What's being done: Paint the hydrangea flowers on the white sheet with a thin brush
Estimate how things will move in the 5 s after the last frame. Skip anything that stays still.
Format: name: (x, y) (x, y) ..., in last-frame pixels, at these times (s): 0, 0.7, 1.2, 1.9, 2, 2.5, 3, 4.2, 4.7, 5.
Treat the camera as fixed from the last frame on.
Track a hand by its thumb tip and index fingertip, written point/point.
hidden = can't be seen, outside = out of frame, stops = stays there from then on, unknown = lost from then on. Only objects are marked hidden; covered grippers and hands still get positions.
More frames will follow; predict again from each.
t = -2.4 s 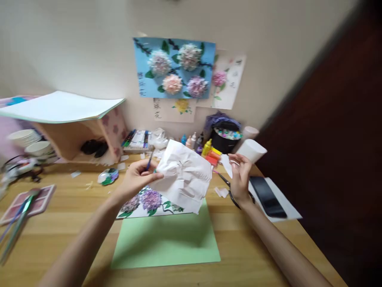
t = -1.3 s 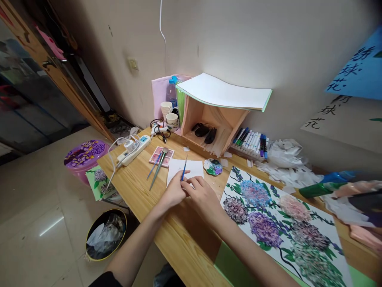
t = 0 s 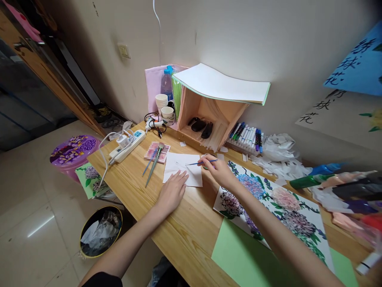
thin blue paintbrush: (203, 163) outside outside (289, 201) (283, 199) (274, 196) (272, 195) (267, 195) stops
small flower-shaped paint palette: (210, 160) (210, 160) (211, 160) (232, 167) stops
left hand: (185, 185)/(190, 176) (204, 153)/(202, 155) (205, 152)/(203, 155) (224, 164)/(216, 164) (224, 165)/(216, 165) (224, 166)/(218, 166) stops
right hand: (203, 159)/(198, 163) (366, 187)/(343, 176) outside (278, 198)/(266, 192) (275, 197)/(263, 191) (269, 197)/(258, 190) (267, 195)/(256, 189) (264, 196)/(252, 189) stops

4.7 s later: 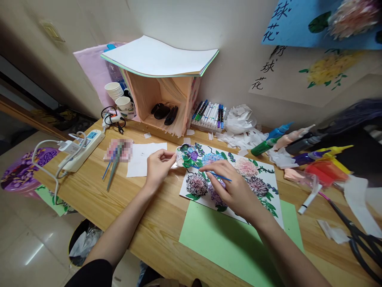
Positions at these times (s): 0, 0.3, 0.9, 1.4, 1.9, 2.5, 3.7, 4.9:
right hand: (210, 175)/(199, 172) (210, 174)/(200, 171) (211, 173)/(201, 171) (210, 174)/(200, 172) (210, 173)/(201, 172) (209, 172)/(198, 171) (209, 170)/(198, 169) (217, 171)/(210, 170)

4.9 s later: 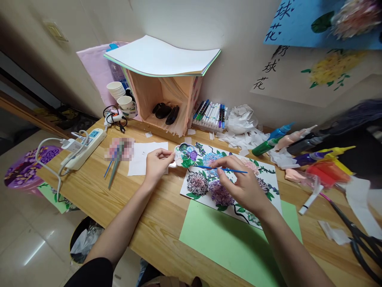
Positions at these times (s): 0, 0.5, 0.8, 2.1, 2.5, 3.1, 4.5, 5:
thin blue paintbrush: (220, 169) (216, 172) (221, 172) (230, 161) (210, 158) stops
small flower-shaped paint palette: (186, 155) (185, 155) (184, 155) (179, 153) stops
left hand: (178, 153)/(174, 154) (177, 153)/(173, 154) (177, 153)/(173, 155) (171, 152)/(168, 152) (168, 151)/(167, 152) stops
right hand: (218, 170)/(211, 169) (216, 175)/(209, 173) (218, 174)/(211, 172) (225, 160)/(217, 159) (206, 158)/(201, 157) stops

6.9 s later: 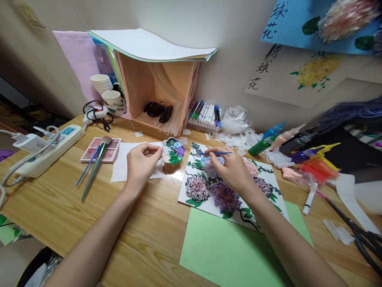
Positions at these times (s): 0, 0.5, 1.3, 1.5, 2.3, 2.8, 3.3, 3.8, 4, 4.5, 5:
thin blue paintbrush: (215, 154) (228, 146) (232, 147) (221, 149) (219, 151) (219, 149) (218, 150) (219, 149) (218, 150) (212, 160) (229, 148)
right hand: (211, 154)/(203, 154) (226, 146)/(216, 147) (228, 146)/(216, 148) (218, 148)/(210, 152) (212, 151)/(206, 155) (213, 151)/(205, 154) (213, 151)/(205, 155) (213, 150)/(206, 154) (213, 150)/(206, 155) (207, 162)/(197, 163) (224, 147)/(213, 149)

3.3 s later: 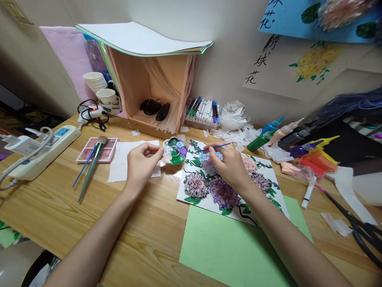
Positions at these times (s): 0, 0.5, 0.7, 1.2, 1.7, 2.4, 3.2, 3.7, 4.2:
thin blue paintbrush: (215, 147) (217, 146) (216, 147) (209, 157) (226, 144) (219, 146) stops
right hand: (211, 148)/(203, 152) (211, 147)/(204, 152) (210, 148)/(203, 152) (204, 160)/(194, 161) (222, 144)/(210, 146) (215, 146)/(207, 150) stops

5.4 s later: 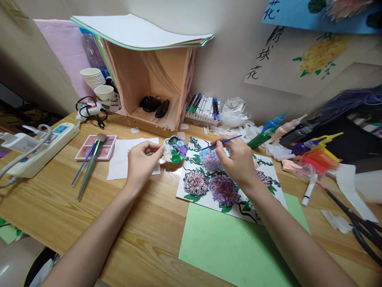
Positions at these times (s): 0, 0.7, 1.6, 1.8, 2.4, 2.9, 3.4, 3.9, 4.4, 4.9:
thin blue paintbrush: (220, 142) (219, 143) (219, 142) (217, 144) (217, 144) (217, 143) (220, 142) (224, 148) (228, 149) (209, 157)
right hand: (218, 142)/(211, 147) (214, 144)/(207, 149) (216, 143)/(209, 147) (215, 144)/(209, 148) (214, 144)/(209, 149) (214, 145)/(208, 148) (217, 142)/(210, 147) (222, 148)/(212, 151) (225, 149)/(216, 152) (205, 159)/(199, 162)

